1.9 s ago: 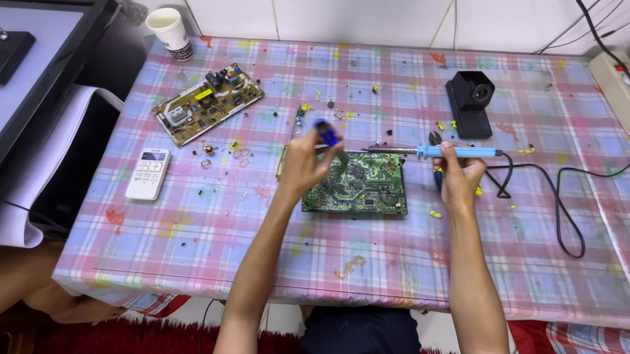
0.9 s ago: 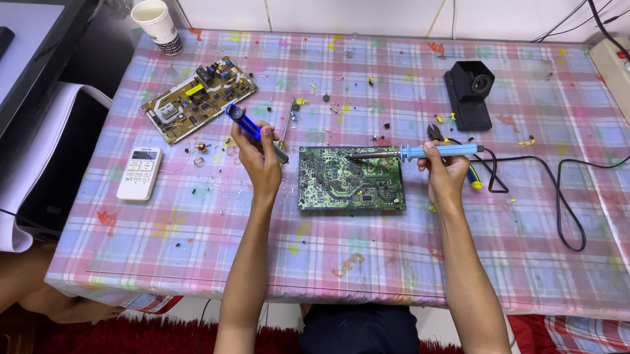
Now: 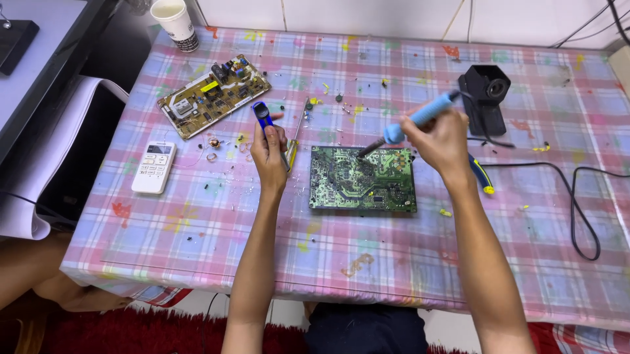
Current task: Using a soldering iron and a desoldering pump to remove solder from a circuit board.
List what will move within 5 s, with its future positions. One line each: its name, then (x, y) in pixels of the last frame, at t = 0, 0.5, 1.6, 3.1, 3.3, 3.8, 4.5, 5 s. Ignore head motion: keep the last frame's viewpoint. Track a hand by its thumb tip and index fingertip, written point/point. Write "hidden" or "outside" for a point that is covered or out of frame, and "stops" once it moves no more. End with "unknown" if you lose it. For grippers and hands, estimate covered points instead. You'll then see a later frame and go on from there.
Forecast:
light blue soldering iron: (406, 126) (374, 114) (377, 118) (391, 119) (410, 134) (416, 153) (454, 147) (434, 159)
blue and silver desoldering pump: (270, 131) (272, 149) (282, 133) (320, 147) (321, 147) (321, 147) (344, 131) (278, 130)
left hand: (268, 126)/(283, 119) (262, 130)/(284, 138) (296, 132)/(278, 110) (332, 153)/(315, 140) (331, 152)/(315, 139) (332, 152)/(315, 139) (355, 139)/(347, 125) (290, 126)/(269, 120)
right hand: (403, 120)/(406, 122) (365, 117)/(369, 116) (368, 121)/(371, 117) (384, 117)/(389, 116) (410, 129)/(412, 126) (419, 150)/(422, 144) (462, 140)/(467, 142) (443, 151)/(444, 152)

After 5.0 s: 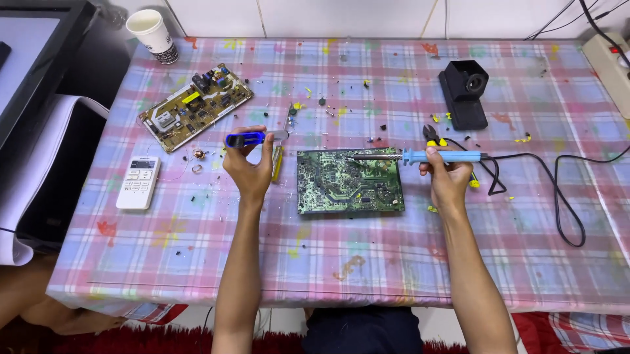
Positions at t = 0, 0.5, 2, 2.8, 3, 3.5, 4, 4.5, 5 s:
light blue soldering iron: (418, 156) (415, 157) (362, 123) (356, 121) (355, 120) (355, 119) (361, 120) (361, 117) (363, 115)
blue and silver desoldering pump: (259, 138) (264, 139) (257, 137) (248, 154) (250, 153) (249, 141) (262, 137) (282, 141) (287, 142)
left hand: (271, 133)/(249, 128) (279, 134)/(259, 130) (263, 132)/(247, 119) (219, 142)/(251, 159) (237, 136)/(257, 158) (246, 140)/(236, 148) (276, 136)/(266, 126) (298, 145)/(285, 131) (297, 148)/(288, 133)
right hand: (427, 147)/(429, 149) (425, 147)/(426, 149) (353, 127)/(358, 121) (347, 129)/(351, 125) (345, 127)/(349, 119) (347, 124)/(348, 119) (355, 129)/(355, 120) (353, 124)/(360, 118) (355, 116)/(368, 123)

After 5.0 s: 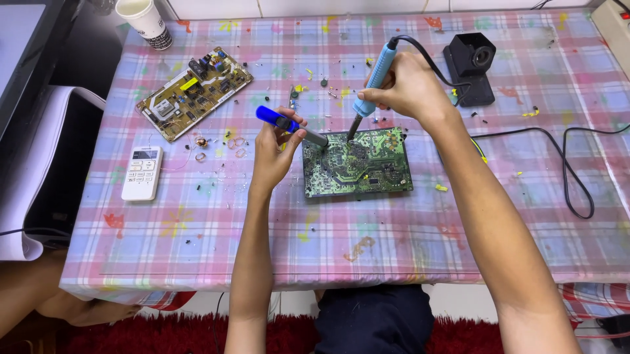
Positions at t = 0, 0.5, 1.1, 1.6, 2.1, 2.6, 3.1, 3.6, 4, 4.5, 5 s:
light blue soldering iron: (370, 93) (372, 93) (394, 95) (436, 118) (430, 132) (421, 135) (408, 117) (374, 100) (365, 100) stops
blue and silver desoldering pump: (292, 126) (301, 129) (309, 131) (342, 120) (297, 124) (281, 123) (267, 122) (242, 122) (248, 123) (254, 138) (254, 126)
left hand: (303, 131)/(293, 116) (313, 133)/(301, 122) (321, 136)/(310, 124) (355, 130)/(350, 119) (306, 124)/(298, 117) (290, 119)/(277, 115) (278, 118)/(263, 113) (249, 116)/(236, 108) (256, 117)/(250, 110) (236, 133)/(262, 140) (254, 127)/(237, 133)
right hand: (362, 95)/(375, 102) (362, 97)/(369, 96) (389, 90)/(392, 90) (444, 111)/(447, 109) (437, 124)/(440, 123) (428, 127)/(430, 127) (406, 110)/(412, 111) (366, 101)/(372, 101) (357, 109)/(360, 105) (353, 107)/(356, 100) (357, 106)/(358, 98)

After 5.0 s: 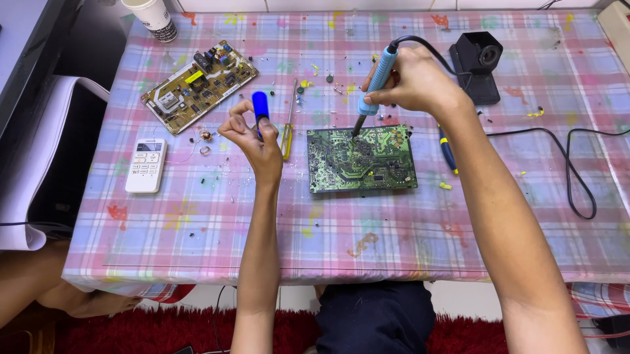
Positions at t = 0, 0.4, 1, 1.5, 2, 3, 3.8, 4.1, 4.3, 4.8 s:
light blue soldering iron: (373, 93) (374, 93) (372, 93) (373, 92) (375, 90) (373, 93) (381, 93) (391, 95) (404, 99) (467, 104)
blue and silver desoldering pump: (263, 120) (269, 114) (305, 122) (308, 124) (307, 124) (307, 124) (312, 125) (311, 125) (313, 125) (355, 110)
left hand: (262, 121)/(245, 126) (277, 113)/(264, 96) (318, 125)/(291, 113) (320, 128)/(296, 110) (318, 128)/(294, 113) (319, 129)/(293, 111) (322, 129)/(297, 116) (322, 129)/(298, 115) (323, 129)/(299, 116) (362, 127)/(356, 96)
right hand: (366, 101)/(367, 93) (367, 103)/(368, 93) (365, 97)/(368, 93) (365, 98)/(369, 92) (365, 92)/(384, 102) (364, 101)/(370, 94) (373, 96)/(380, 97) (386, 95)/(390, 94) (401, 97)/(406, 94) (473, 99)/(479, 93)

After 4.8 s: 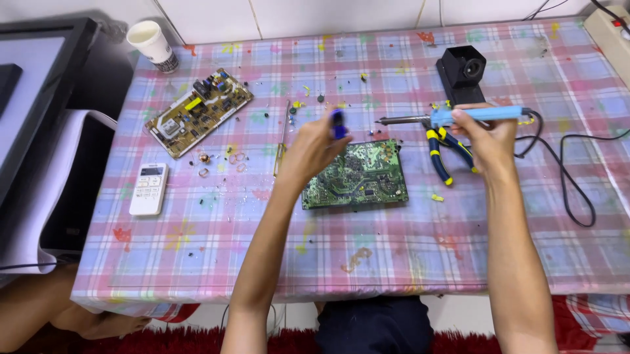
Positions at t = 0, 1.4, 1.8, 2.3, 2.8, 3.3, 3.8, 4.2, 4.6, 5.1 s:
light blue soldering iron: (450, 117) (411, 145) (411, 142) (413, 144) (414, 145) (395, 131) (358, 122) stops
blue and silver desoldering pump: (339, 129) (260, 138) (258, 138) (262, 139) (260, 139) (252, 139) (256, 140) (257, 141) (253, 145) (258, 155)
left hand: (346, 145)/(338, 116) (273, 134)/(256, 128) (269, 133)/(254, 127) (272, 134)/(257, 127) (271, 134)/(256, 127) (262, 134)/(246, 126) (265, 134)/(250, 123) (260, 133)/(254, 124) (244, 137)/(265, 149) (249, 137)/(265, 162)
right hand: (454, 112)/(461, 106) (417, 138)/(419, 136) (416, 133)/(418, 137) (419, 135)/(420, 138) (419, 137)/(421, 139) (394, 122)/(398, 120) (354, 132)/(353, 120) (349, 129)/(355, 123) stops

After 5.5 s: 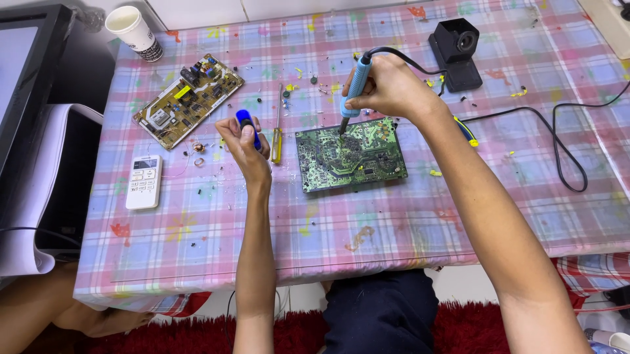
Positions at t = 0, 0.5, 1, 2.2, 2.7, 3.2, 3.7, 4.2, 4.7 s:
light blue soldering iron: (353, 95) (354, 94) (353, 93) (355, 93) (350, 91) (370, 87) (406, 116) (435, 111) (416, 118)
blue and silver desoldering pump: (251, 134) (248, 139) (241, 137) (289, 126) (294, 131) (290, 130) (298, 130) (329, 112) (245, 123)
left hand: (248, 124)/(239, 131) (241, 133)/(234, 139) (242, 142)/(228, 149) (299, 128)/(282, 117) (306, 134)/(290, 123) (301, 132)/(282, 122) (308, 131)/(291, 123) (343, 120)/(333, 110) (255, 118)/(237, 118)
right hand: (347, 107)/(349, 98) (347, 105)/(348, 96) (347, 104)/(348, 98) (348, 102)/(351, 95) (343, 99)/(352, 92) (362, 87)/(375, 90) (407, 109)/(408, 108) (439, 103)/(444, 104) (418, 110)/(422, 109)

